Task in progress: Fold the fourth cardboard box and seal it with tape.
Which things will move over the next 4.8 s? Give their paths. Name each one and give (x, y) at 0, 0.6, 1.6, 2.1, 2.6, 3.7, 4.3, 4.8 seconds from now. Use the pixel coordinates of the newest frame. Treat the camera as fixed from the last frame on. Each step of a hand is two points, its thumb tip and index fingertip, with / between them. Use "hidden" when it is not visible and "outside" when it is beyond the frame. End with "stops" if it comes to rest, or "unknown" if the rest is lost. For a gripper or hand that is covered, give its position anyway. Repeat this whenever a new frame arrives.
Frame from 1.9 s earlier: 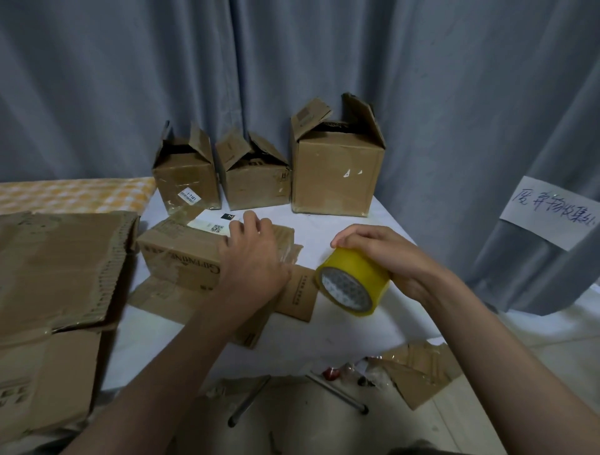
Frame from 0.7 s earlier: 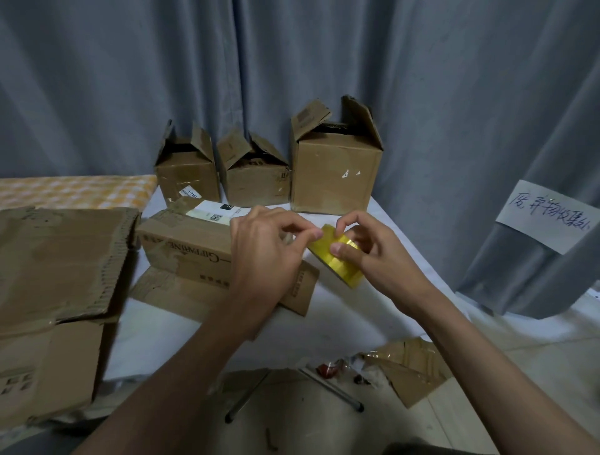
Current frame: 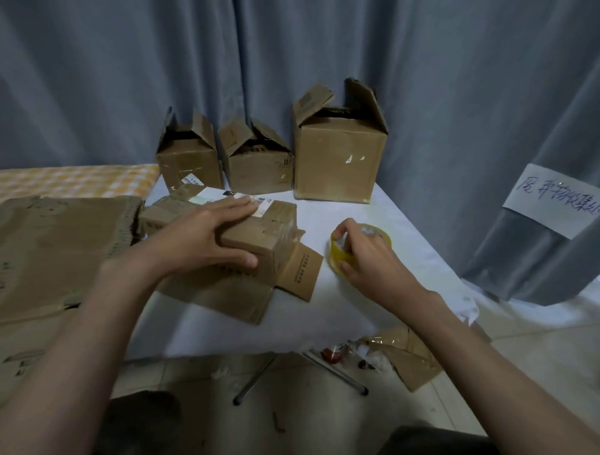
cardboard box with white shipping label: (225, 239) (230, 259) (231, 257) (240, 262) (239, 254) (244, 262) stops
yellow tape roll: (356, 250) (359, 233) (365, 236) (365, 236) (360, 237) (375, 265) (376, 262) (380, 290)
left hand: (259, 260)/(262, 201) (294, 262)/(279, 218) (233, 235)/(212, 209) (201, 246)/(183, 245) (218, 233)/(206, 213) (347, 236)/(351, 227) (318, 209)/(322, 205) (299, 172)/(303, 167)
right hand: (342, 260)/(336, 238) (364, 245)/(356, 226) (302, 213)/(296, 232) (300, 206)/(292, 226) (354, 242)/(361, 233) (383, 246)/(372, 243) (377, 229)/(382, 252) (373, 256)/(368, 282)

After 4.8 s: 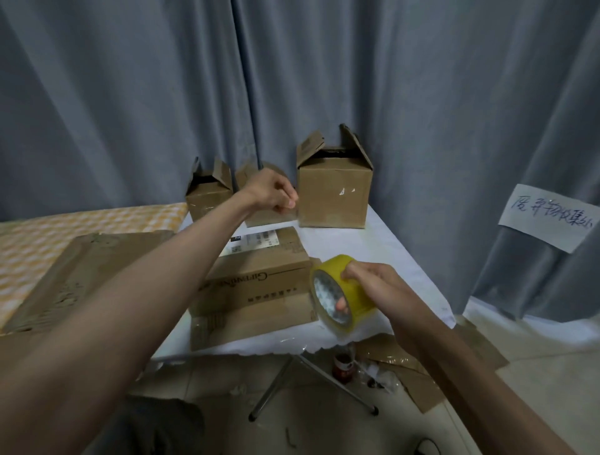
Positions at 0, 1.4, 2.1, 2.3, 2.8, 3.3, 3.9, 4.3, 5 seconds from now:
cardboard box with white shipping label: (251, 277) (241, 273) (239, 275) stops
yellow tape roll: (341, 294) (325, 303) stops
small pink box cutter: hidden (351, 270) (347, 269) (347, 266) (329, 244) (320, 256) (315, 260) (337, 259) hidden
left hand: (292, 206)/(294, 202) (298, 244)/(302, 250) (317, 268)/(298, 240) (317, 270)/(299, 239) stops
right hand: (342, 269)/(337, 289) (325, 276)/(320, 288) (352, 261)/(352, 271) (347, 264)/(357, 266) (329, 248)/(322, 241) (320, 259)/(311, 255) (317, 262)/(307, 260) (339, 262)/(330, 258) (309, 266)/(311, 275)

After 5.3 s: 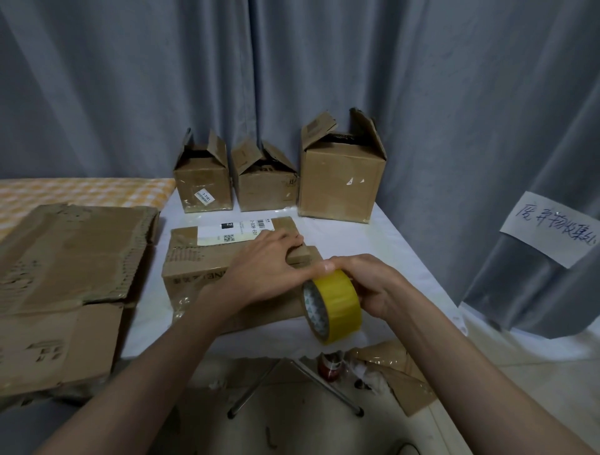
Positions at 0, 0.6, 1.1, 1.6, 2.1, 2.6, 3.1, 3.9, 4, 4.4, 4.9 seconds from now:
cardboard box with white shipping label: (234, 264) (234, 264) (233, 261) (233, 261) (233, 261) (232, 260) (223, 264) (213, 276) stops
yellow tape roll: (331, 306) (346, 304) (342, 290) (351, 276) (354, 267) (395, 262) (385, 277) (399, 273) stops
left hand: (331, 262)/(307, 236) (312, 264)/(302, 241) (335, 262)/(334, 259) (339, 248)/(336, 254) (342, 232)/(337, 235) (312, 248)/(306, 225) (291, 263)/(298, 235) (282, 306)/(290, 262) (284, 304)/(289, 260) (273, 307)/(281, 258) (277, 310)/(282, 257)
right hand: (318, 267)/(319, 270) (337, 263)/(333, 267) (346, 254)/(338, 251) (343, 261)/(351, 242) (353, 255)/(365, 250) (397, 263)/(400, 253) (368, 253)/(376, 254) (302, 234)/(280, 241) (306, 235)/(282, 240) (298, 248)/(283, 241) (290, 255)/(283, 246)

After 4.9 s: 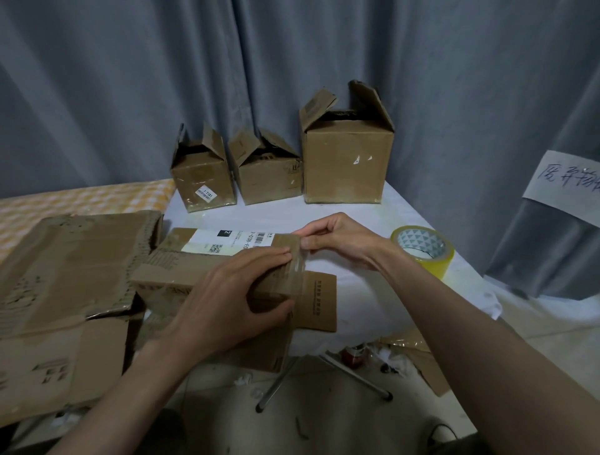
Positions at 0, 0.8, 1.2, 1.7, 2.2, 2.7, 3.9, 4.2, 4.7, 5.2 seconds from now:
cardboard box with white shipping label: (220, 277) (220, 277) (219, 277) (218, 278) (217, 277) (215, 277) (243, 254) (239, 252) (261, 241) (262, 236)
yellow tape roll: (422, 251) (422, 251) (422, 251) (422, 251) (422, 251) (422, 251) (422, 251) (422, 251) (412, 250) (371, 244)
left hand: (294, 306)/(292, 248) (302, 267)/(293, 250) (296, 285)/(289, 253) (295, 274)/(283, 239) (297, 285)/(284, 232) (289, 274)/(283, 244) (230, 260)/(226, 234) (236, 287)/(239, 246) (298, 264)/(269, 236) (336, 225)/(335, 197)
right hand: (301, 245)/(293, 236) (299, 220)/(288, 236) (299, 247)/(290, 238) (292, 266)/(292, 241) (299, 262)/(291, 242) (297, 248)/(293, 240) (307, 213)/(311, 220) (326, 210)/(325, 192) (416, 262)/(406, 252) (385, 259)/(377, 246)

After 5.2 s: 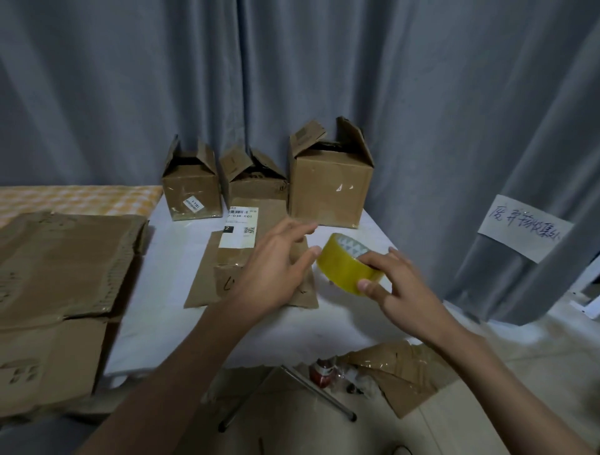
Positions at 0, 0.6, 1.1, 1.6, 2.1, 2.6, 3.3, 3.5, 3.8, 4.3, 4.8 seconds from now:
yellow tape roll: (349, 265) (345, 283) (340, 278) (343, 286) (341, 290) (340, 289) (346, 288) stops
small pink box cutter: hidden hidden hidden hidden hidden hidden (358, 258) (345, 232) (325, 240) (318, 252) (320, 247)
left hand: (320, 246)/(321, 221) (293, 243)/(296, 240) (206, 237)/(210, 234) (209, 252)/(203, 253) (219, 265)/(206, 263) (311, 249)/(277, 236) (330, 262)/(278, 245) stops
right hand: (359, 279)/(354, 267) (349, 250)/(362, 279) (317, 237)/(352, 261) (301, 246)/(351, 261) (306, 253)/(336, 268) (319, 251)/(339, 269) (353, 264)/(355, 260) (339, 229)/(343, 222) (326, 248)/(320, 241) (324, 259)/(312, 256) (326, 253)/(311, 250)

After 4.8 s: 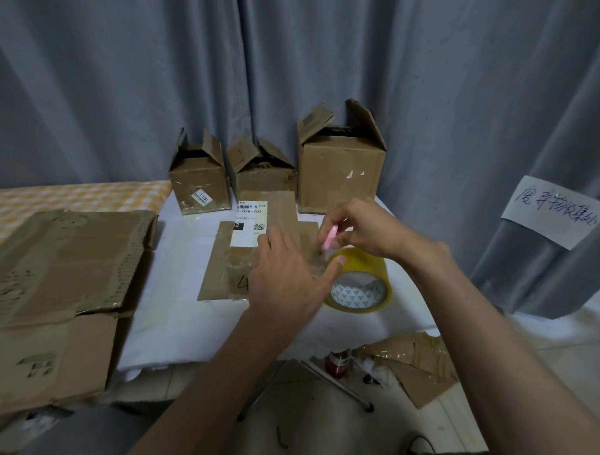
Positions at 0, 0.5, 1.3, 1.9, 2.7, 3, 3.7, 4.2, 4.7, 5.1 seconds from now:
yellow tape roll: (357, 281) (358, 280) (357, 284) (361, 278) (369, 261) (363, 260) (412, 267) (405, 274) (417, 273) (417, 273)
small pink box cutter: (329, 237) hidden hidden hidden hidden hidden (373, 256) (373, 256) hidden hidden
left hand: (341, 251)/(289, 239) (340, 252)/(288, 241) (311, 243)/(287, 233) (332, 229)/(321, 235) (352, 240)/(352, 241) (339, 225)/(332, 231) (284, 228)/(278, 218) (247, 247)/(244, 238) (246, 250)/(238, 246) (246, 254)/(240, 254)
right hand: (335, 243)/(320, 241) (366, 247)/(371, 252) (324, 250)/(325, 255) (356, 240)/(350, 241) (358, 249)/(363, 240) (361, 255)/(366, 245) (415, 266)/(411, 244) (395, 269)/(406, 253) (320, 249)/(315, 252) (314, 253)/(311, 253)

